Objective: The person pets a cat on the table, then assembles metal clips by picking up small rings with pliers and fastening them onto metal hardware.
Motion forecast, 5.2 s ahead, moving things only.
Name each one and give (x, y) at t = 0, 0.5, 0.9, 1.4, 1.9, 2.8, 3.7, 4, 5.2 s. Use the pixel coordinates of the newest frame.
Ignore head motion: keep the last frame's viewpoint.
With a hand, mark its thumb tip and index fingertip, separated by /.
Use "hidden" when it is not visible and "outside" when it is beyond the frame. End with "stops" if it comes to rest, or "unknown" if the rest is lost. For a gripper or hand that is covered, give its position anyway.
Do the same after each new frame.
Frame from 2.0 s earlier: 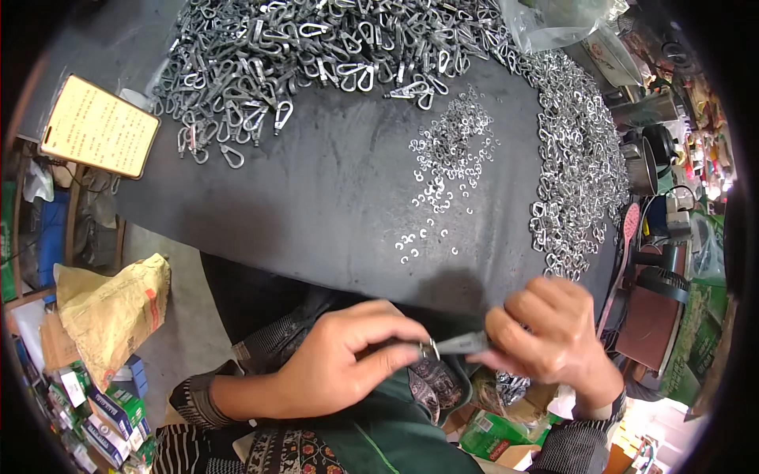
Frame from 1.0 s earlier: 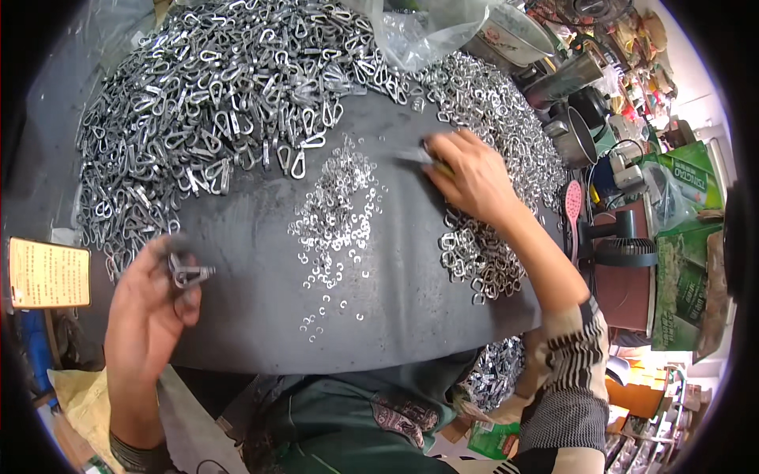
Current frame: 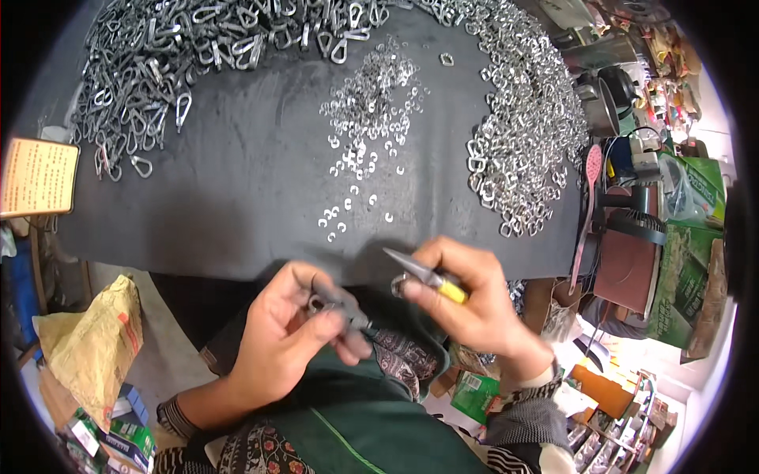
yellow-handled needle-nose pliers: (425, 275) (391, 302) (416, 209) (420, 208) (415, 302) (442, 62) (405, 254) (447, 156) (427, 329)
pair of metal snap hooks: (332, 309) (349, 322) (349, 342) (348, 333) (338, 322) (297, 307) (351, 331) (353, 334) (356, 342)
metal swivel D-ring: (400, 286) (372, 317) (375, 338) (371, 331) (364, 320) hidden hidden hidden hidden
left hand: (339, 313)/(335, 300) (362, 320)/(365, 300) (354, 347)/(370, 331) (358, 347)/(366, 326) (344, 329)/(355, 323) (298, 301)/(321, 298) (359, 336)/(368, 325) (358, 341)/(366, 334) (333, 310)/(322, 269)
right hand: (402, 287)/(411, 276) (382, 313)/(394, 291) (421, 230)/(438, 204) (430, 228)/(440, 199) (420, 308)/(431, 270) (451, 71)/(457, 65) (417, 283)/(435, 246) (453, 177)/(461, 147) (424, 337)/(440, 311)

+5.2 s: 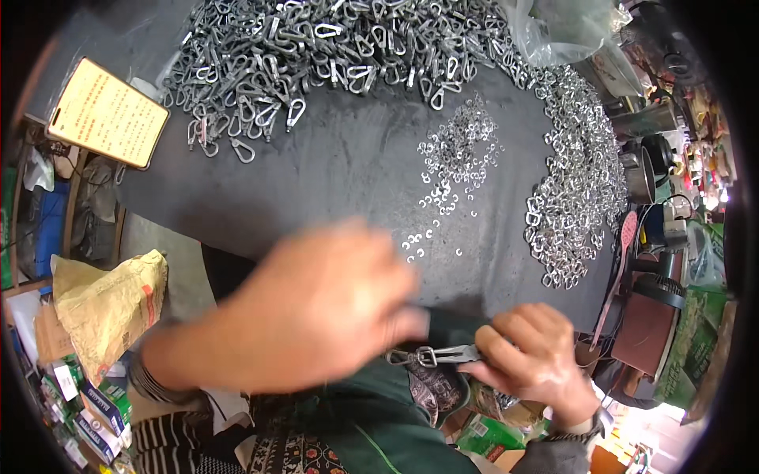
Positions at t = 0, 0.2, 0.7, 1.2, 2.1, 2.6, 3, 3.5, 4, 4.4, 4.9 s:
yellow-handled needle-nose pliers: (470, 353) (456, 328) (532, 98) (533, 118) (464, 253) (463, 246) (460, 321) (466, 341) (524, 217) (526, 235) (511, 307)
pair of metal snap hooks: hidden hidden (324, 107) (332, 353) (378, 343) (376, 343) (386, 333) (398, 343) (350, 316) (396, 334) (425, 323)
metal swivel D-ring: hidden hidden hidden hidden (404, 340) (403, 342) (410, 332) (422, 349) hidden hidden hidden
left hand: (398, 322)/(396, 285) (355, 85)/(349, 67) (311, 115)/(329, 106) (334, 357)/(352, 344) (388, 349)/(400, 337) (385, 352)/(394, 336) (394, 339)/(401, 333) (411, 353)/(417, 343) (357, 325)/(369, 308) (396, 336)/(416, 324) (420, 329)/(438, 302)
right hand: (465, 361)/(484, 338) (462, 338)/(476, 317) (535, 107)/(539, 104) (535, 119)/(540, 117) (463, 288)/(484, 256) (472, 267)/(482, 238) (457, 335)/(474, 299) (468, 349)/(486, 322) (529, 229)/(537, 219) (522, 246)/(530, 230) (446, 319)/(461, 303)

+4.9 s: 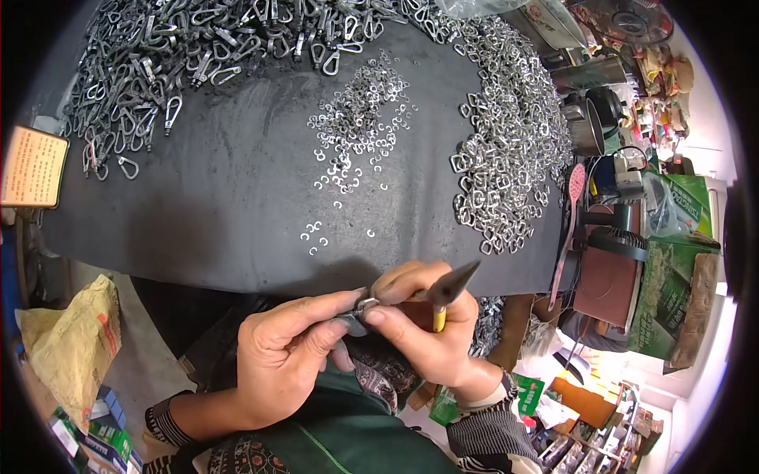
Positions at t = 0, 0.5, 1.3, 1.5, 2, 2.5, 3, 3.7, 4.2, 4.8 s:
yellow-handled needle-nose pliers: (444, 293) (403, 190) (395, 302) (390, 317) (409, 304) (461, 46) (449, 255) (425, 326) (447, 328) (379, 303)
pair of metal snap hooks: (346, 319) (322, 349) (318, 323) (315, 333) hidden hidden hidden hidden hidden hidden
pair of metal snap hooks: hidden hidden hidden hidden hidden hidden (116, 144) (332, 325) (329, 322) (329, 337)
metal swivel D-ring: (368, 306) (347, 346) (344, 322) (340, 331) hidden hidden hidden hidden hidden hidden
metal swivel D-ring: hidden hidden hidden hidden hidden hidden hidden (385, 331) (402, 321) (357, 331)
left hand: (343, 326)/(359, 294) (332, 357)/(340, 343) (323, 330)/(338, 318) (323, 338)/(333, 328) (322, 19)/outside (161, 142)/(194, 102) (93, 125)/(136, 111) (329, 319)/(326, 298) (329, 327)/(320, 315) (338, 341)/(344, 322)
right hand: (369, 313)/(382, 294) (414, 214)/(423, 183) (400, 319)/(413, 266) (403, 322)/(413, 291) (411, 313)/(424, 291) (460, 49)/(468, 53) (467, 266)/(468, 256) (375, 339)/(384, 327) (393, 329)/(405, 321) (377, 314)/(387, 283)

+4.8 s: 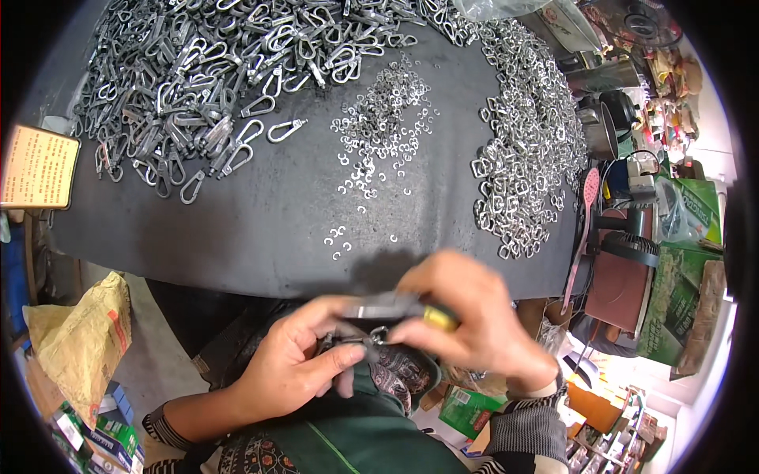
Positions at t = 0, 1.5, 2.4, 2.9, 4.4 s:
yellow-handled needle-nose pliers: (403, 308) (435, 316) (438, 275) (403, 346) (434, 287)
left hand: (360, 345)/(366, 326) (364, 337)/(376, 327) (347, 334)/(364, 308) (364, 351)/(380, 331) (350, 337)/(357, 326)
right hand: (400, 318)/(411, 289) (444, 327)/(464, 293) (436, 284)/(435, 265) (401, 350)/(399, 332) (443, 293)/(455, 264)

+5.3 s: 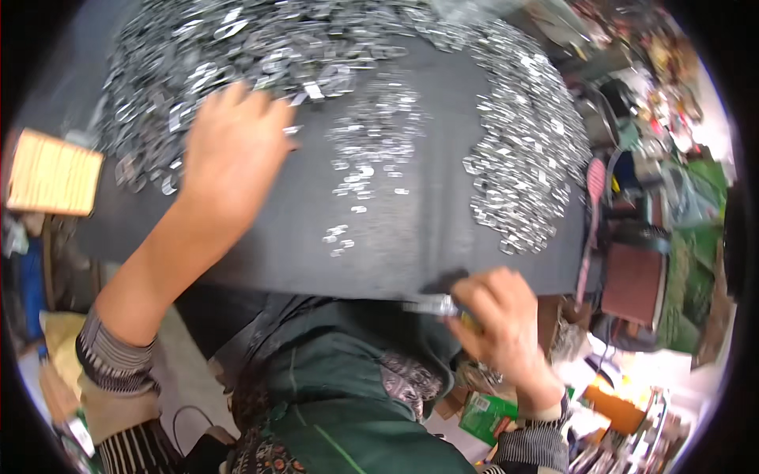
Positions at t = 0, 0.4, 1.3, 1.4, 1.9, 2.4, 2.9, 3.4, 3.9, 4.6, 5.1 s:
yellow-handled needle-nose pliers: (446, 306) (490, 70) (412, 309) (409, 304) (381, 275) (393, 244) (404, 320) (423, 331) (511, 185) (470, 299) (414, 253)
pair of metal snap hooks: hidden hidden (345, 328) (344, 327) (335, 334) (331, 347) (327, 340) (363, 345) (327, 318) (396, 325) (333, 354)
metal swivel D-ring: hidden hidden (368, 320) (367, 317) (358, 325) (353, 346) (350, 336) (380, 342) hidden hidden hidden
metal swivel D-ring: hidden hidden hidden hidden hidden hidden hidden hidden hidden (418, 323) (355, 350)
left hand: (280, 142)/(277, 120) (241, 148)/(253, 140) (342, 329)/(357, 309) (340, 327)/(355, 308) (342, 338)/(354, 325) (336, 354)/(345, 336) (334, 344)/(345, 332) (367, 353)/(372, 343) (332, 320)/(342, 311) (390, 343)/(398, 324) (341, 359)/(351, 345)
right hand: (449, 317)/(457, 293) (487, 78)/(499, 83) (372, 324)/(375, 320) (372, 321)/(374, 317) (379, 305)/(397, 263) (407, 264)/(409, 236) (403, 334)/(411, 295) (422, 344)/(430, 310) (519, 184)/(516, 172) (427, 315)/(432, 303) (416, 278)/(423, 238)

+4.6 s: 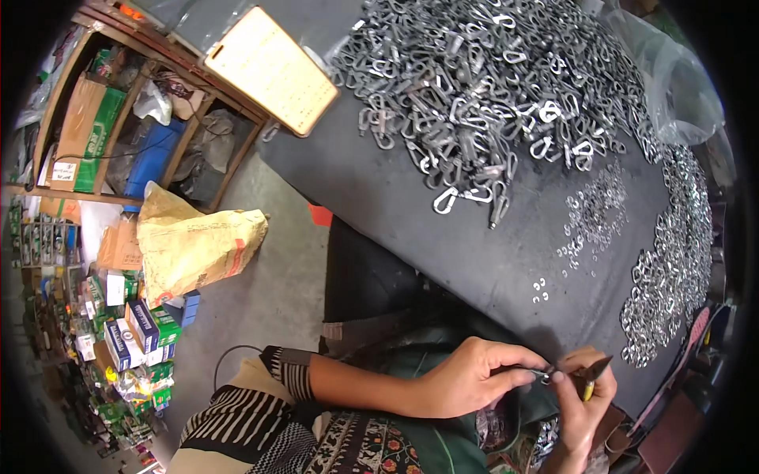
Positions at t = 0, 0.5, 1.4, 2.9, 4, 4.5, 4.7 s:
yellow-handled needle-nose pliers: (592, 376) (577, 321) (566, 337) (592, 324) (568, 282) (569, 337) (569, 353)
pair of metal snap hooks: (533, 372) (469, 372) (486, 352) hidden hidden hidden hidden
pair of metal snap hooks: hidden hidden hidden (483, 337) (472, 372) (501, 347) (508, 352)
metal swivel D-ring: (547, 378) (488, 378) (504, 357) hidden hidden hidden hidden
metal swivel D-ring: hidden hidden hidden (577, 325) (488, 380) (518, 352) (527, 357)
left hand: (523, 384)/(533, 372) (474, 380)/(486, 372) (488, 360)/(500, 355) (478, 338)/(494, 338) (470, 382)/(487, 376) (500, 354)/(511, 348) (510, 359)/(520, 353)
right hand: (555, 375)/(566, 367) (567, 342)/(589, 313) (571, 340)/(589, 312) (581, 330)/(589, 319) (578, 298)/(587, 270) (568, 344)/(592, 314) (565, 362)/(592, 336)

